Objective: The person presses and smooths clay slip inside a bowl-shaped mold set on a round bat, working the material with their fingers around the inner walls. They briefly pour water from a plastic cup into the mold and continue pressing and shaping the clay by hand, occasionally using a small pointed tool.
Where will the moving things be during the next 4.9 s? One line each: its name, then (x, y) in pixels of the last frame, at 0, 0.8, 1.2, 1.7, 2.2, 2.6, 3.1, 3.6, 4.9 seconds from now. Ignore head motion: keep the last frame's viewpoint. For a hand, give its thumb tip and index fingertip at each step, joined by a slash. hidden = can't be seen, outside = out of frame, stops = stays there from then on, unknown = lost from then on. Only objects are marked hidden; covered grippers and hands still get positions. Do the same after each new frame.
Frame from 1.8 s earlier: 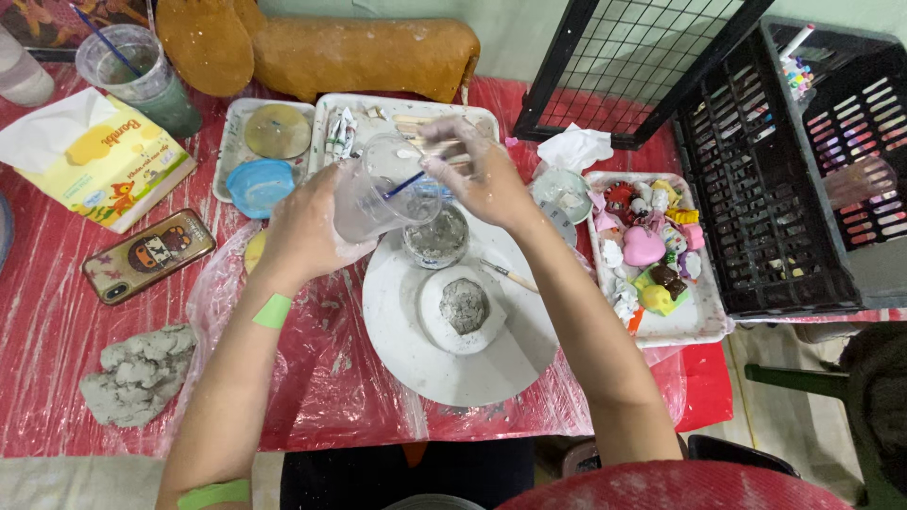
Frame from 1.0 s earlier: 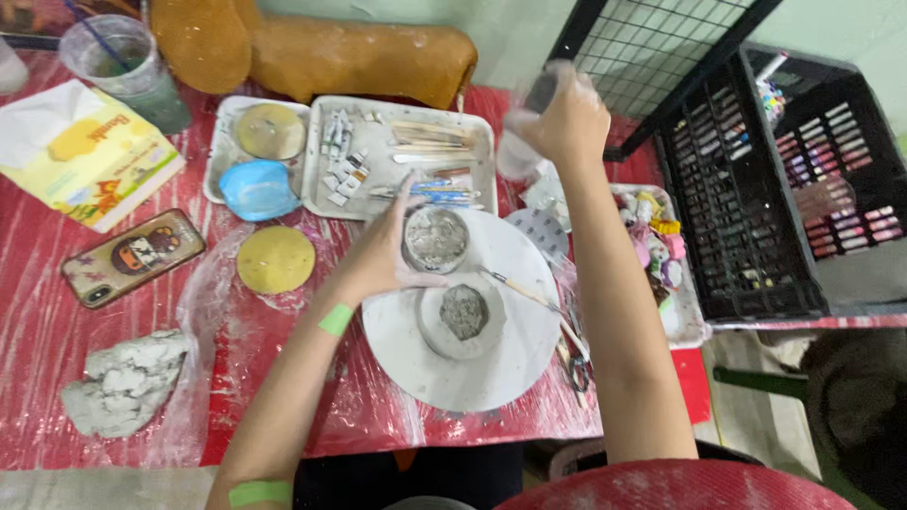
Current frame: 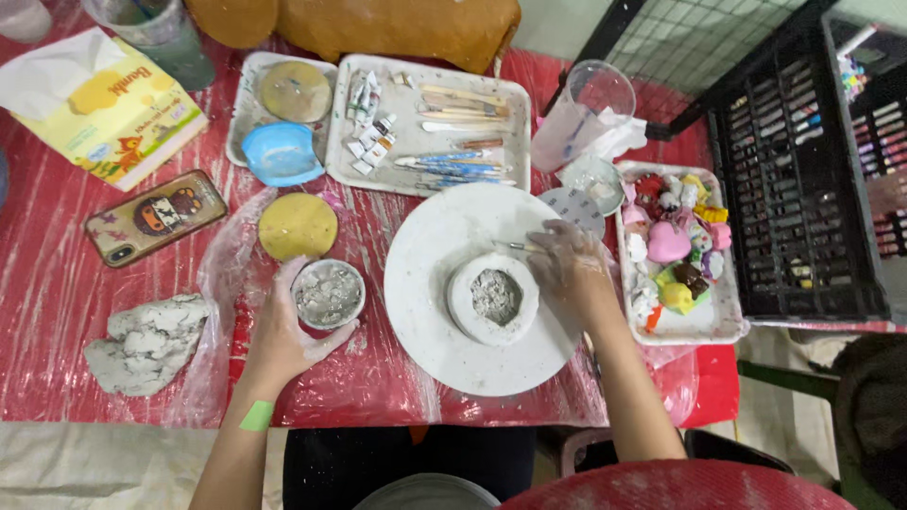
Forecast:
wooden-handled wire loop clay tool: (539, 251) (556, 317) (548, 295) (559, 302) (530, 305) (503, 342) (503, 341) (508, 340) (507, 334)
left hand: (356, 324)/(301, 257) (484, 358)/(477, 245) (487, 359)/(475, 247) (481, 361)/(473, 251) (486, 355)/(475, 246) (482, 351)/(467, 250) (494, 358)/(468, 245) (491, 358)/(465, 250) (483, 348)/(460, 247)
right hand: (538, 263)/(537, 240) (548, 329)/(544, 322) (550, 320)/(547, 310) (558, 323)/(548, 309) (525, 316)/(520, 300) (512, 361)/(495, 329) (506, 350)/(492, 326) (499, 348)/(485, 326) (494, 340)/(481, 317)

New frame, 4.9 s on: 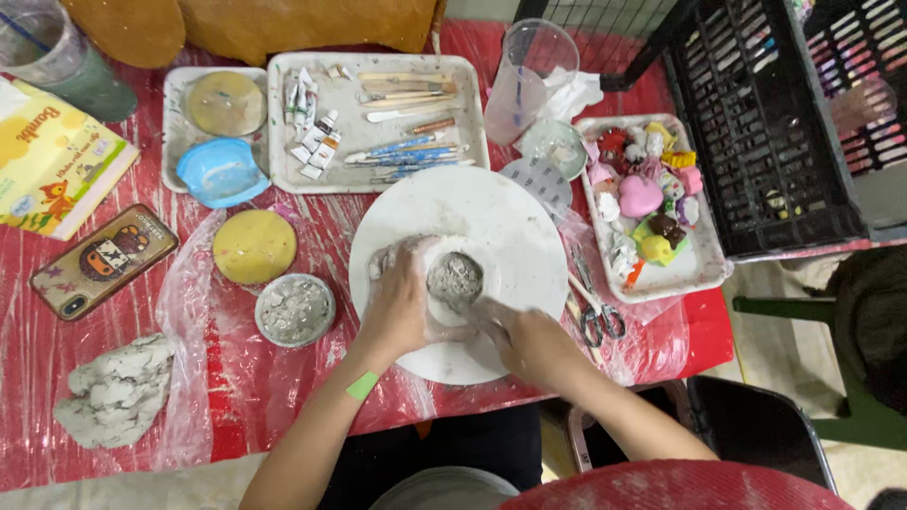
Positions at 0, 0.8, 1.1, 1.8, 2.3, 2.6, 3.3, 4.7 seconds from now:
wooden-handled wire loop clay tool: (485, 319) (504, 301) (500, 302) (499, 315) (497, 314) (497, 318) (491, 317) (525, 280)
right hand: (482, 324)/(466, 302) (503, 315)/(487, 310) (492, 321)/(478, 308) (493, 322)/(477, 314) (491, 326)/(479, 304) (497, 322)/(486, 320) (480, 320)/(464, 309) (542, 294)/(520, 272)

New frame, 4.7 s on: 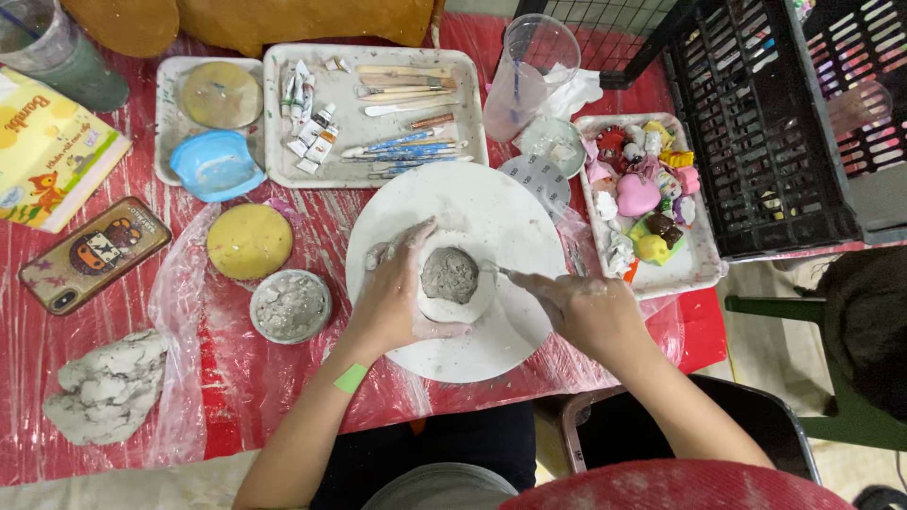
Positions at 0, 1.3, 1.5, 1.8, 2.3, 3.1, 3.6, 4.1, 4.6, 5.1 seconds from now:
white ring-shaped bowl mold: (452, 279) (451, 282) (451, 281) (452, 282) (449, 281) (450, 295) (451, 303) (452, 301) stops
wooden-handled wire loop clay tool: (522, 278) (534, 280) (523, 283) (524, 284) (534, 279) (537, 299) (489, 297) (502, 297) (499, 292) (500, 290)
left hand: (467, 333)/(431, 225) (452, 341)/(440, 234) (463, 340)/(433, 229) (464, 339)/(432, 226) (458, 338)/(435, 232) (471, 354)/(431, 237) (460, 361)/(446, 240) (461, 360)/(447, 244) (465, 354)/(452, 244) (465, 353)/(451, 243)
right hand: (539, 292)/(516, 270) (540, 296)/(538, 270) (527, 294)/(530, 278) (539, 301)/(533, 272) (536, 287)/(533, 270) (528, 301)/(543, 300) (507, 323)/(481, 285) (517, 312)/(490, 279) (511, 312)/(489, 280) (510, 304)/(488, 276)

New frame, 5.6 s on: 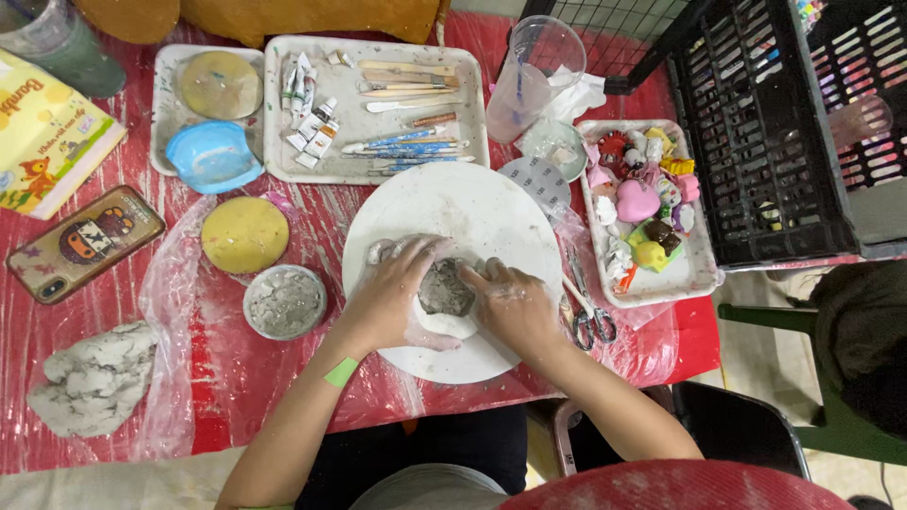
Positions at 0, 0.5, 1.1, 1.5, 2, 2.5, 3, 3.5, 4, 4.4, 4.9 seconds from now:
wooden-handled wire loop clay tool: (480, 279) (479, 277) (493, 264) (510, 264) (493, 275) (471, 271) (478, 278) (475, 287) (478, 296) (516, 292) (508, 288)
left hand: (458, 349)/(446, 238) (460, 346)/(448, 239) (457, 340)/(447, 235) (451, 340)/(451, 237) (450, 344)/(449, 229) (445, 338)/(430, 223) (443, 339)/(438, 227) (443, 333)/(436, 224) (441, 334)/(437, 226) (446, 331)/(438, 222) (418, 293)/(431, 267)
right hand: (488, 297)/(462, 264) (484, 298)/(466, 262) (469, 273)/(438, 257) (502, 276)/(482, 257) (489, 284)/(475, 261) (469, 285)/(456, 257) (467, 281)/(458, 265) (456, 296)/(452, 286) (469, 322)/(461, 298) (501, 295)/(504, 288) (503, 289)/(506, 281)

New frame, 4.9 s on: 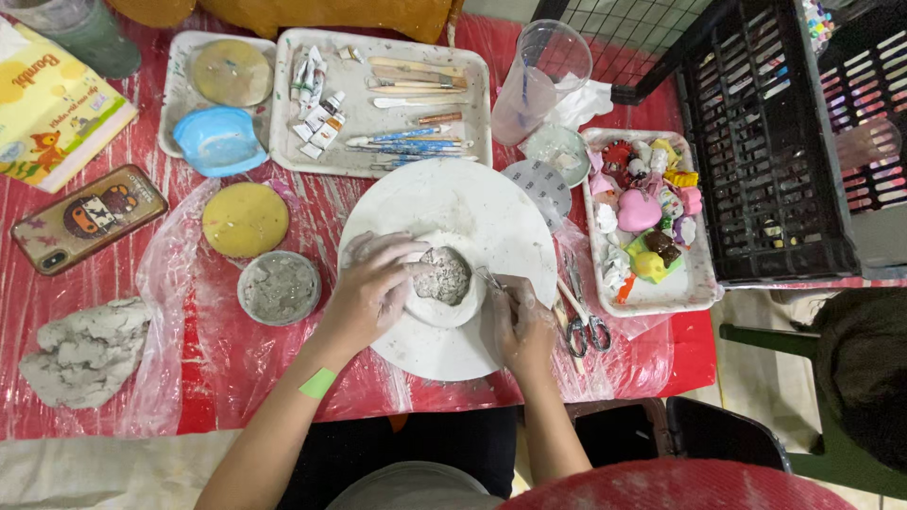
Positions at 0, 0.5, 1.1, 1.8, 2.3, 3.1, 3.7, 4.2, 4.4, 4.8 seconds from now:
white ring-shaped bowl mold: (444, 279) (442, 269) (440, 256) (449, 252) (437, 259) (417, 240) (399, 219) (401, 223) stops
wooden-handled wire loop clay tool: (506, 292) (547, 298) (506, 342) (483, 306) (509, 299) (511, 213) (473, 237) (492, 264) (487, 261) (479, 254)
left hand: (414, 291)/(429, 265) (445, 327)/(428, 225) (435, 306)/(423, 219) (447, 297)/(432, 211) (432, 307)/(416, 219) (419, 294)/(390, 193) (407, 262)/(375, 173) (410, 269)/(371, 179) (407, 271)/(372, 181) (415, 275)/(378, 182)
right hand: (501, 293)/(504, 285) (545, 306)/(547, 293) (495, 353)/(481, 338) (477, 331)/(457, 315) (495, 322)/(485, 303) (491, 220)/(480, 214) (441, 242)/(440, 229) (460, 274)/(442, 259) (448, 263)/(442, 256) (443, 260)/(446, 257)

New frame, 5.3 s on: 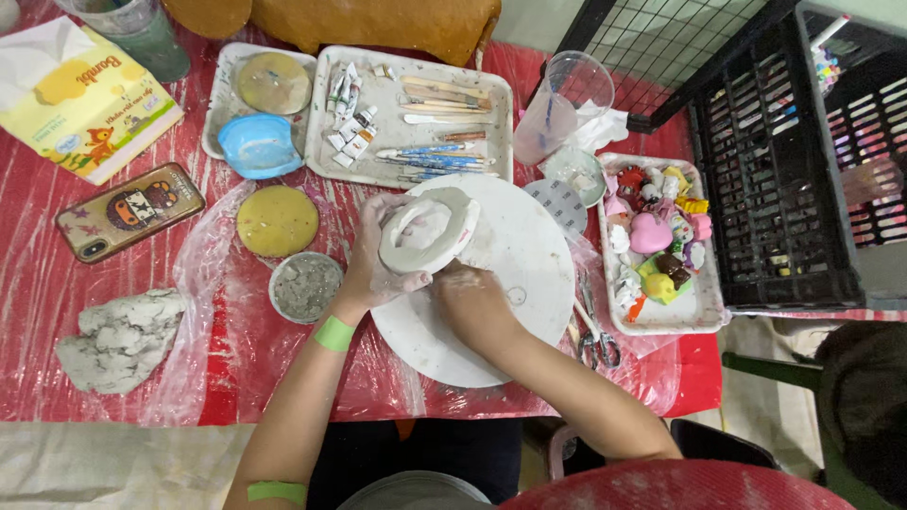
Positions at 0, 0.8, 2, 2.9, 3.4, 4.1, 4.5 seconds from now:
white ring-shaped bowl mold: (428, 231) (462, 293) stops
wooden-handled wire loop clay tool: (479, 285) (546, 312) (493, 331) (480, 325) (486, 337) (485, 325) (484, 318)
left hand: (437, 278)/(403, 188) (461, 352)/(452, 257) (460, 351)/(450, 240) (457, 355)/(447, 246) (447, 321)/(477, 235) (450, 309)/(447, 235) (456, 351)/(463, 255)
right hand: (448, 297)/(445, 287) (540, 317)/(535, 307) (486, 346)/(473, 323) (483, 348)/(467, 315) (485, 344)/(483, 330) (440, 329)/(447, 313) (462, 324)/(465, 307)

